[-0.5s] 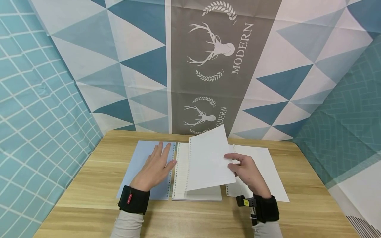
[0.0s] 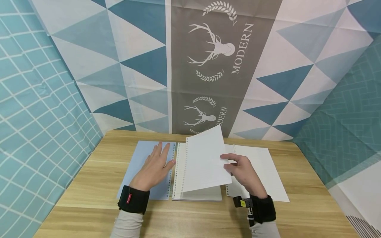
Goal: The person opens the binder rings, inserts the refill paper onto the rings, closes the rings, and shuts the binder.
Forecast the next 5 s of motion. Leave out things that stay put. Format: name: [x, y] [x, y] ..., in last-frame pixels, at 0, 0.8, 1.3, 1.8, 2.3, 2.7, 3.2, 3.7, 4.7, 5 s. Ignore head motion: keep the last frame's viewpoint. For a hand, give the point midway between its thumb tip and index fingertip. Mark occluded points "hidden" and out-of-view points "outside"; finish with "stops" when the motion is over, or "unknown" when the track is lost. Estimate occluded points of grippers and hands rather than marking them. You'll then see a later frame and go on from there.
white hole-punched refill sheet: [205, 159] [198, 159] [196, 159] [194, 160] [194, 161] [195, 161] [195, 162] stops
right hand: [220, 163] [212, 163] [208, 164] [206, 165] [206, 166] [206, 167] stops

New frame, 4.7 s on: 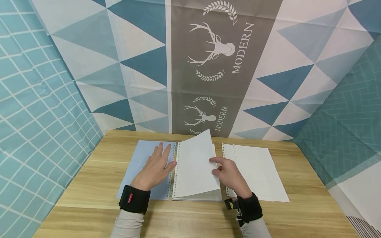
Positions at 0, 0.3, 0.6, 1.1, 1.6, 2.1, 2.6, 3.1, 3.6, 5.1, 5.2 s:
right hand: [208, 167] [209, 168] [210, 171] [210, 175] [209, 176] [209, 177] [208, 178] [207, 178] [202, 185] [198, 180] [200, 177]

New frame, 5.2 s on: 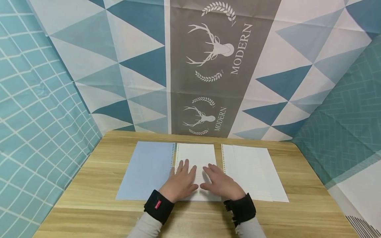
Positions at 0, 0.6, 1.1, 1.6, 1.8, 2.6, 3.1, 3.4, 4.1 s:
left hand: [193, 178] [206, 185] unknown
right hand: [199, 177] [217, 164] [233, 165] [255, 167] [263, 172] [274, 185] stops

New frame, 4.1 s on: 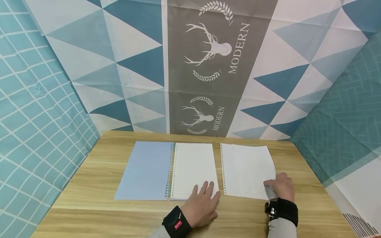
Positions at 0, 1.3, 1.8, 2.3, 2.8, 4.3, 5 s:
white hole-punched refill sheet: [255, 171] [255, 170] [256, 169] [256, 165] [255, 163] [249, 157] [242, 155]
left hand: [215, 206] [215, 206] [216, 206] [216, 204] [215, 198] [198, 179] [190, 171]
right hand: [273, 184] [280, 184] [281, 181] [280, 179] [279, 177] [269, 171] [263, 168]

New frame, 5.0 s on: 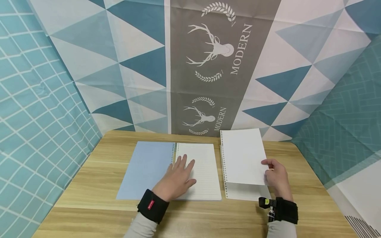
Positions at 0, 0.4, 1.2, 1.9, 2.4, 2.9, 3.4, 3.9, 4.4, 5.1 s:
white hole-punched refill sheet: [243, 156] [241, 154] [233, 153] [228, 152] [223, 153] [218, 153] [211, 155] [209, 160] [208, 160] [201, 161]
left hand: [191, 172] [187, 168] [177, 162] [172, 160] unknown
right hand: [265, 169] [261, 170] [252, 169] [246, 167] [241, 167] [236, 166] [228, 166] [225, 167] [223, 167] [215, 167]

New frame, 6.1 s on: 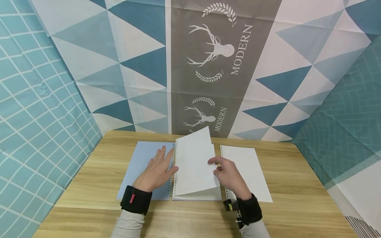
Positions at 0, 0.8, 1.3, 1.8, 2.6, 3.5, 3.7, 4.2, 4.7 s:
white hole-punched refill sheet: [195, 161] [195, 164] [196, 165] [196, 165] [197, 166] [197, 169] stops
right hand: [208, 168] [208, 170] [208, 170] [209, 171] [210, 174] [210, 177] [210, 176] [199, 184] [194, 192]

